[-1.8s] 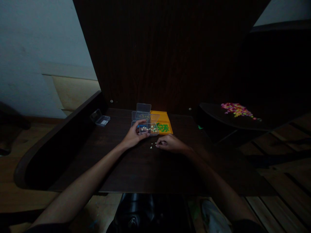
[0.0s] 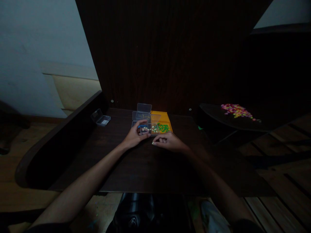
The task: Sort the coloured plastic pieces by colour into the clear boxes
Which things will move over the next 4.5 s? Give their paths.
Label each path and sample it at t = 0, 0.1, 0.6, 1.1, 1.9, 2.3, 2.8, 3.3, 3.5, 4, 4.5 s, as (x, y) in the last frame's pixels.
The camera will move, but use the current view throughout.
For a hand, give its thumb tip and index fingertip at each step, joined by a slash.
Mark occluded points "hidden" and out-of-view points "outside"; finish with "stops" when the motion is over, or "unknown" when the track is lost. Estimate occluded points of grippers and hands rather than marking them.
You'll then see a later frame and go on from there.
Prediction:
small white plastic pieces: (153, 143) (153, 136) (147, 133) hidden hidden hidden hidden hidden hidden hidden hidden
small white plastic pieces: (155, 143) (155, 143) (155, 143) (155, 143) (154, 144) (153, 144) (153, 144) (152, 144) (152, 144) (150, 133) hidden
right hand: (153, 144)/(153, 144) (154, 138)/(154, 138) (149, 134)/(147, 134) (158, 131)/(157, 132) (156, 146)/(154, 145) (154, 145)/(152, 145) (154, 146)/(155, 145) (153, 145)/(152, 145) (154, 145)/(152, 145) (152, 134)/(151, 134) (153, 135)/(150, 135)

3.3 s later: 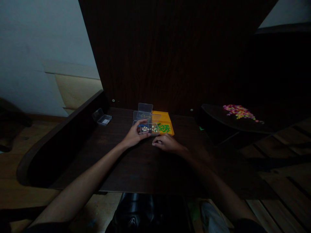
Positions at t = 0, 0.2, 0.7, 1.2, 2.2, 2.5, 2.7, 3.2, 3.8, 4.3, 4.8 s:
clear plastic box with white pieces: (149, 128) (149, 129) (149, 130) (149, 131) (158, 132) (158, 131) (160, 131) (160, 129) (124, 118) (124, 110) (129, 111)
small white plastic pieces: (153, 144) (153, 144) (151, 133) hidden hidden hidden hidden hidden hidden hidden hidden
left hand: (151, 135)/(147, 122) (151, 135)/(148, 122) (152, 137)/(150, 124) (152, 138)/(150, 124) (154, 143)/(152, 127) (154, 140)/(150, 130) (154, 139)/(154, 131) (153, 140)/(160, 136) (120, 129)/(123, 128) (121, 118)/(124, 118) (126, 118)/(128, 119)
right hand: (154, 145)/(153, 145) (154, 145)/(153, 145) (153, 134)/(152, 134) (154, 135)/(151, 135) (162, 144)/(167, 123) (162, 142)/(168, 123) (162, 141)/(169, 125) (161, 141)/(168, 129) (161, 138)/(161, 129) (170, 131)/(166, 128) unknown

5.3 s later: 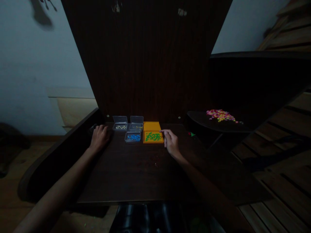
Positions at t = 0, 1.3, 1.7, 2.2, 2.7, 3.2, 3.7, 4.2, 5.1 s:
clear plastic box with white label: (93, 130) (156, 132) (151, 134) (146, 132) (145, 134) (144, 134) (144, 134) stops
left hand: (111, 133)/(110, 129) (148, 143)/(153, 141) (148, 144)/(147, 132) (145, 144)/(141, 129) (146, 145)/(142, 130) (145, 144)/(140, 129) (144, 143)/(140, 129) (145, 144)/(140, 129) (146, 145)/(142, 130)

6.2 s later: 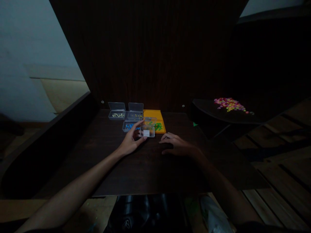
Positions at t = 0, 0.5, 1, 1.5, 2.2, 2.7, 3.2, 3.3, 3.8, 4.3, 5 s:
clear plastic box with white label: (147, 129) (148, 130) (147, 130) (147, 129) (147, 129) (148, 130) (155, 136) (155, 135) (149, 132) stops
left hand: (147, 138)/(144, 121) (148, 138)/(145, 122) (147, 138)/(145, 122) (147, 138)/(144, 122) (147, 138)/(145, 122) (148, 138)/(145, 122) (155, 146)/(153, 128) (155, 146)/(153, 128) (150, 141)/(148, 123) (149, 140)/(146, 122) (149, 140)/(145, 122)
right hand: (163, 153)/(159, 145) (161, 152)/(156, 150) (164, 150)/(158, 146) (161, 150)/(159, 151) (161, 144)/(161, 147) (162, 139)/(162, 141) (157, 139)/(154, 138) (158, 139)/(153, 136) (167, 145)/(164, 143) (163, 148)/(161, 148) (160, 152)/(157, 150)

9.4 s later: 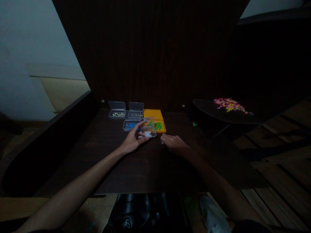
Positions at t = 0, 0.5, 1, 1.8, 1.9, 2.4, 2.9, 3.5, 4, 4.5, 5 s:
clear plastic box with white label: (149, 130) (150, 133) (154, 136) (150, 132) (150, 132) (150, 132) (151, 134) (155, 138) (151, 133) (148, 130) (149, 130)
left hand: (150, 139)/(147, 122) (151, 142)/(149, 125) (155, 146)/(155, 128) (150, 141)/(148, 124) (150, 141)/(148, 124) (150, 141)/(148, 125) (152, 143)/(150, 126) (155, 148)/(156, 130) (151, 142)/(150, 126) (149, 139)/(146, 124) (149, 139)/(146, 123)
right hand: (164, 143)/(162, 144) (164, 137)/(163, 141) (157, 138)/(155, 140) (164, 149)/(159, 143) (163, 149)/(159, 145) (161, 146)/(161, 147) (161, 138)/(162, 139) (158, 139)/(158, 139) (161, 141)/(160, 141) (161, 158)/(159, 151) (160, 152)/(156, 149)

